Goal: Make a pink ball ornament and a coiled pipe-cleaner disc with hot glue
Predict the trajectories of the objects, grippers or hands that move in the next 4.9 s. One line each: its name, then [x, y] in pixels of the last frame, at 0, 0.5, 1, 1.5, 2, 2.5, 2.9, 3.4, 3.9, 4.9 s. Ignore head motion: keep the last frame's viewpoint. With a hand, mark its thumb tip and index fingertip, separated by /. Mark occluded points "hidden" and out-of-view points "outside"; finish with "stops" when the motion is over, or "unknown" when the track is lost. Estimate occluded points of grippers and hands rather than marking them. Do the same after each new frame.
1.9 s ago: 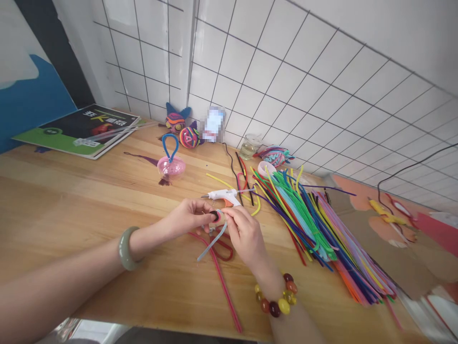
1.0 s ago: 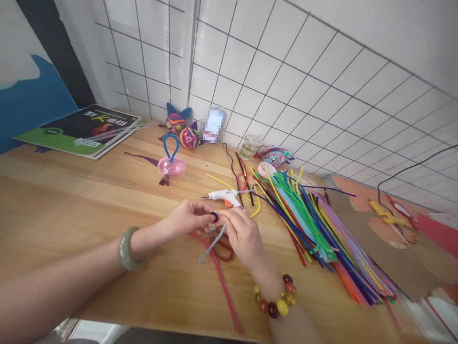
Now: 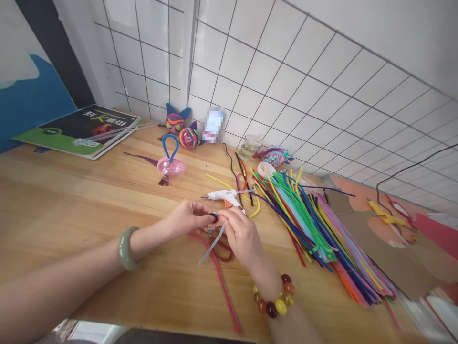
left hand: [217, 219]/[216, 223] [218, 219]/[216, 222] [218, 217]/[211, 211] [217, 217]/[212, 199] [217, 217]/[214, 197] [217, 214]/[215, 197] [217, 213]/[215, 197] [215, 204]/[214, 198] [218, 211]/[213, 200] [216, 211]/[212, 198]

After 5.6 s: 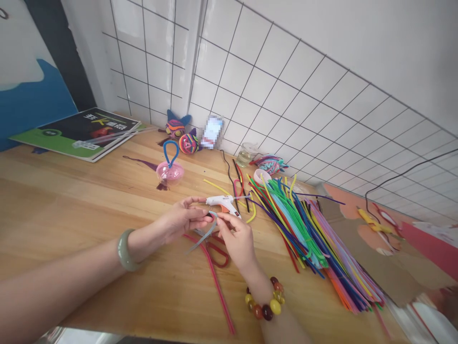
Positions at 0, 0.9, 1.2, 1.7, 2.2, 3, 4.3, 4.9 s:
coiled pipe-cleaner disc with black center and light blue tail: [212, 217] [212, 219] [213, 219] [214, 220] [213, 223] [213, 227] [210, 223] [208, 220]
left hand: [208, 212]/[207, 200] [208, 215]/[207, 202] [210, 216]/[212, 206] [215, 217]/[216, 211] [217, 224]/[221, 221] [216, 226]/[218, 226] [214, 215]/[210, 221] [213, 211]/[208, 219]

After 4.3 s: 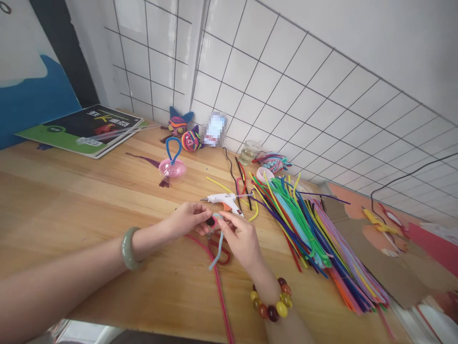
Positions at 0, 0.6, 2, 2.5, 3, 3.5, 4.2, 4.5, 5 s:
coiled pipe-cleaner disc with black center and light blue tail: [212, 221] [210, 218] [211, 216] [212, 216] [214, 217] [216, 219] [218, 229] stops
left hand: [216, 212]/[212, 219] [215, 209]/[210, 216] [216, 208]/[212, 216] [215, 209]/[213, 216] [214, 212]/[213, 213] [213, 214]/[215, 215] [216, 214]/[220, 228] [216, 216]/[213, 221] [207, 201]/[207, 198]
right hand: [222, 221]/[217, 213] [221, 221]/[215, 215] [218, 221]/[214, 217] [218, 219]/[216, 215] [221, 218]/[219, 215] [224, 219]/[222, 215] [225, 228]/[222, 224] stops

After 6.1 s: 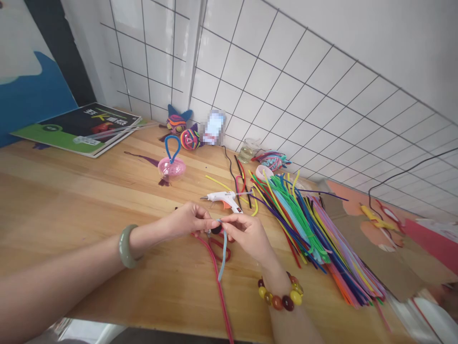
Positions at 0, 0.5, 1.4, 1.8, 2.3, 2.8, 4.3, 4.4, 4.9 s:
coiled pipe-cleaner disc with black center and light blue tail: [216, 227] [216, 223] [217, 217] [217, 217] [216, 219] [214, 224] [209, 217] stops
left hand: [219, 224]/[211, 232] [218, 219]/[213, 227] [217, 214]/[215, 221] [218, 214]/[216, 221] [216, 208]/[219, 220] [217, 215]/[216, 227] [214, 212]/[213, 216] stops
right hand: [223, 225]/[220, 222] [225, 219]/[220, 218] [222, 219]/[219, 225] [223, 218]/[220, 225] [222, 222]/[221, 226] [219, 225]/[219, 231] [213, 221]/[213, 222] stops

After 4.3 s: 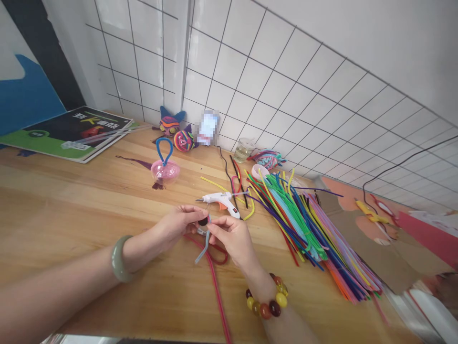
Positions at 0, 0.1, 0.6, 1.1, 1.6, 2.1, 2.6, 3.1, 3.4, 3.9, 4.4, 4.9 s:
coiled pipe-cleaner disc with black center and light blue tail: [204, 220] [204, 220] [204, 219] [203, 220] [204, 220] [208, 217] [213, 214] [213, 212] [213, 212] [214, 212] [213, 212] [210, 215]
left hand: [209, 214]/[208, 219] [208, 214]/[208, 218] [209, 213]/[207, 219] [209, 213]/[208, 217] [209, 214]/[208, 218] [205, 203]/[211, 217] [211, 214]/[212, 220] [213, 220]/[215, 222] [217, 227]/[216, 223] [216, 226]/[214, 225] [215, 214]/[217, 216] [214, 217]/[211, 222]
right hand: [208, 224]/[209, 225] [208, 224]/[209, 224] [209, 223]/[208, 225] [207, 223]/[208, 224] [206, 223]/[206, 228] [210, 223]/[210, 226] [215, 219]/[215, 223] [215, 218]/[214, 220] [216, 218]/[215, 220] [216, 217]/[216, 220] [216, 219]/[214, 220] [213, 221]/[212, 222]

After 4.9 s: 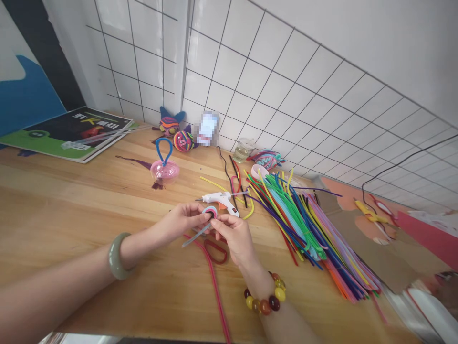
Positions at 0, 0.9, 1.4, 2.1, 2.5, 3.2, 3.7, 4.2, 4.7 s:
coiled pipe-cleaner disc with black center and light blue tail: [210, 214] [206, 219] [204, 218] [205, 218] [205, 218] [200, 239] [200, 234] stops
left hand: [213, 216]/[210, 221] [211, 218]/[211, 224] [210, 217]/[211, 222] [211, 217]/[211, 223] [211, 215]/[212, 223] [211, 233]/[207, 239] [209, 226]/[204, 233] [211, 223]/[205, 230] [211, 223]/[206, 231]
right hand: [212, 220]/[211, 222] [207, 226]/[207, 228] [207, 223]/[208, 226] [207, 224]/[206, 228] [208, 224]/[209, 229] [204, 242]/[208, 245] [206, 235]/[206, 236] [206, 230]/[205, 233] [207, 230]/[205, 233]

